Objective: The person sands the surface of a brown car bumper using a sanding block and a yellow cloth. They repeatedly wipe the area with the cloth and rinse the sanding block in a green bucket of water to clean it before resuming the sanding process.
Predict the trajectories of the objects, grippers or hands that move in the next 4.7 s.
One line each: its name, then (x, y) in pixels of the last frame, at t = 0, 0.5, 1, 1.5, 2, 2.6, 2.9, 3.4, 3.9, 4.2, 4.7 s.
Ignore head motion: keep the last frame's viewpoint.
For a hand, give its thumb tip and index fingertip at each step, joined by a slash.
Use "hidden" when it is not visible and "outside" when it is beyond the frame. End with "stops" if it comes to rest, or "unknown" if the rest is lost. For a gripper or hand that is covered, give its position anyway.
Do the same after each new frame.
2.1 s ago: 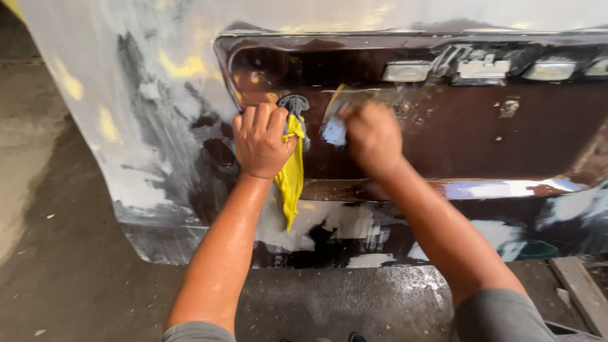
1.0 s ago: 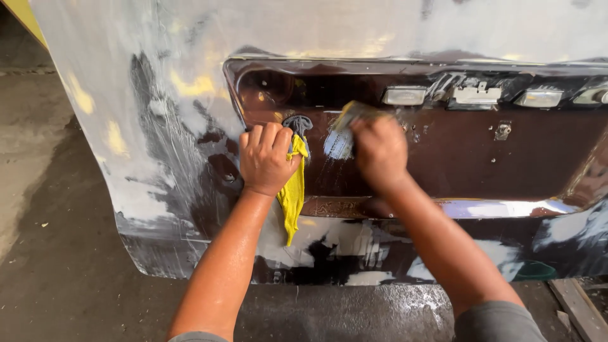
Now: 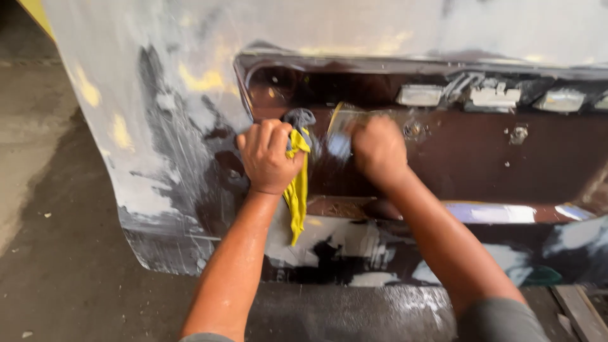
yellow sanding block with gray sandpaper: (346, 122) (307, 136) (314, 171) (323, 174) (319, 177) (320, 115) (326, 196) (341, 174) (364, 132) (334, 150) (334, 121)
left hand: (299, 146)/(289, 129) (287, 135)/(274, 123) (287, 138)/(276, 122) (288, 140)/(278, 123) (288, 133)/(276, 123) (290, 139)/(278, 123) (287, 140)/(277, 124) (289, 138)/(281, 123) (290, 141)/(281, 124) (291, 138)/(282, 123) (297, 140)/(288, 124)
right hand: (342, 163)/(335, 158) (315, 153)/(306, 138) (324, 186)/(309, 175) (329, 191)/(317, 181) (334, 193)/(318, 179) (328, 136)/(317, 124) (344, 203)/(330, 191) (358, 186)/(343, 180) (366, 161)/(354, 151) (350, 167)/(343, 160) (343, 142)/(334, 131)

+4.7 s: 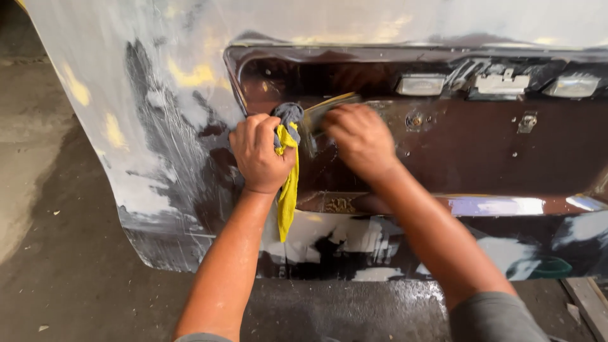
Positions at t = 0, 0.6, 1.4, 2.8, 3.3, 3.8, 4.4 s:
yellow sanding block with gray sandpaper: (325, 113) (319, 122) (373, 124) (322, 129) (322, 114) (310, 110) (312, 106)
right hand: (335, 135)/(325, 124) (328, 139)/(320, 126) (375, 140)/(371, 127) (335, 156)/(321, 142) (334, 135)/(321, 123) (320, 134)/(307, 121) (322, 128)/(310, 112)

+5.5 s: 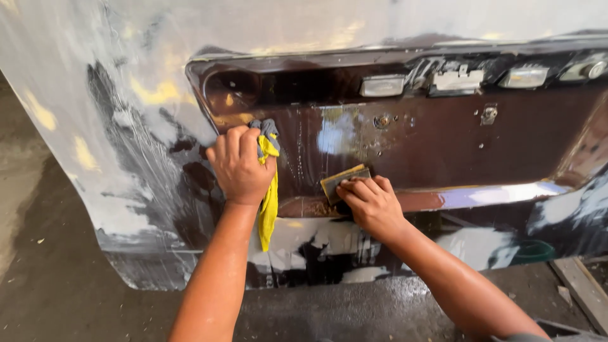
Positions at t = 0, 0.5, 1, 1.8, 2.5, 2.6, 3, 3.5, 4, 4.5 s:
yellow and gray cloth: (269, 160) (271, 160) (270, 159) (271, 158) (268, 155) (270, 156) (270, 155) (268, 154) (270, 155) (278, 141)
yellow sanding block with gray sandpaper: (341, 182) (342, 179) (348, 183) (312, 149) (306, 150) (292, 100) (304, 155) (305, 174) (299, 181) (342, 182)
left hand: (267, 148)/(256, 131) (268, 148)/(259, 131) (268, 147)/(257, 130) (267, 146)/(259, 129) (266, 141)/(256, 125) (267, 140)/(257, 124) (266, 137)/(255, 123) (266, 138)/(254, 123) (266, 141)/(254, 124) (266, 121)/(264, 111)
right hand: (350, 191)/(340, 181) (354, 183)/(341, 174) (359, 196)/(346, 184) (324, 167)/(310, 154) (325, 162)/(309, 153) (309, 115)/(294, 101) (321, 168)/(307, 159) (322, 186)/(307, 177) (316, 190)/(299, 181) (358, 196)/(345, 185)

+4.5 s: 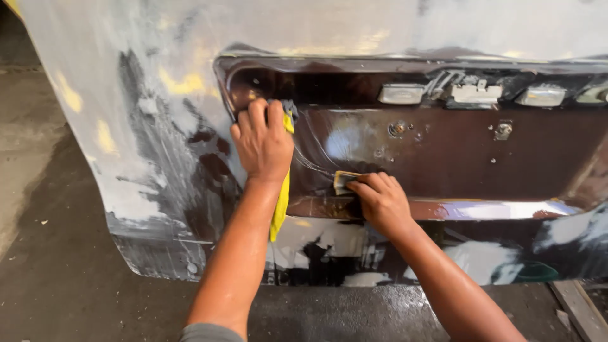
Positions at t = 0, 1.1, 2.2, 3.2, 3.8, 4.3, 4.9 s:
yellow and gray cloth: (287, 138) (376, 198) (276, 161) (263, 157) (249, 149) (248, 153) (240, 153)
yellow sanding block with gray sandpaper: (346, 182) (391, 203) (308, 108) (252, 85) (235, 62) (231, 59) (245, 94)
left hand: (276, 118)/(276, 108) (376, 204)/(378, 191) (273, 150)/(262, 133) (260, 145)/(247, 135) (253, 151)/(241, 140) (250, 153)/(237, 141) (234, 155)/(227, 142)
right hand: (361, 198)/(348, 186) (391, 209)/(390, 199) (322, 133)/(310, 122) (269, 106)/(258, 92) (253, 90)/(237, 60) (250, 90)/(229, 59) (264, 116)/(247, 93)

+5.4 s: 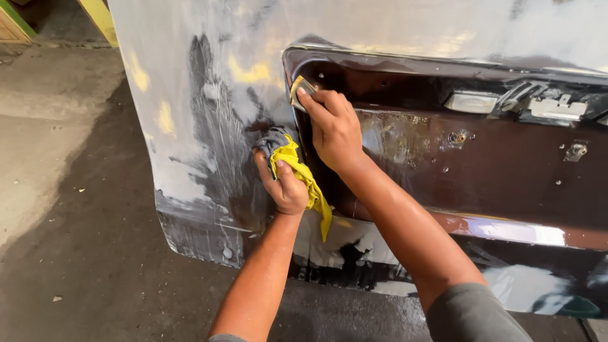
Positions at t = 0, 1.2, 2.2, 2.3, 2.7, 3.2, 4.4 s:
yellow and gray cloth: (289, 160) (296, 161) (300, 159) (301, 159) (302, 160) (301, 160) (301, 168)
yellow sanding block with gray sandpaper: (301, 93) (321, 113) (339, 169) (334, 125) (345, 181) (341, 181) (385, 218)
left hand: (281, 160)/(275, 144) (286, 156)/(286, 144) (293, 156)/(293, 143) (295, 157)/(293, 144) stops
right hand: (315, 117)/(301, 94) (334, 134)/(321, 114) (356, 185)/(342, 168) (346, 143)/(337, 126) (357, 193)/(346, 178) (355, 192)/(343, 178) (403, 234)/(391, 224)

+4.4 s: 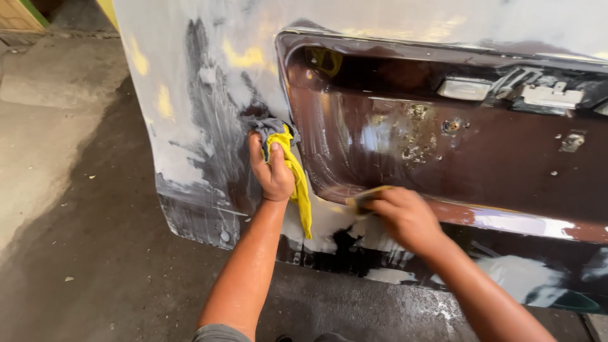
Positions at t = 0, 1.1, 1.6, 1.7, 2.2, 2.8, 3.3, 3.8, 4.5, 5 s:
yellow and gray cloth: (282, 150) (305, 159) (334, 152) (353, 154) (404, 177) (302, 139) (311, 138) (344, 108) (304, 164) (293, 162)
yellow sanding block with gray sandpaper: (366, 199) (347, 196) (444, 205) (416, 194) (431, 197) (379, 99) (374, 122) (403, 141) (355, 115) (294, 92)
left hand: (275, 143)/(275, 131) (308, 144)/(293, 136) (353, 161)/(336, 146) (373, 183)/(363, 158) (401, 183)/(405, 173) (302, 136)/(289, 119) (313, 134)/(299, 108) (366, 95)/(333, 56) (305, 160)/(299, 139) (292, 160)/(288, 138)
right hand: (383, 215)/(372, 205) (349, 212)/(347, 196) (430, 228)/(440, 208) (402, 217)/(413, 194) (409, 222)/(427, 196) (340, 151)/(359, 109) (377, 134)/(385, 101) (405, 152)/(412, 141) (374, 122)/(369, 110) (311, 94)/(310, 85)

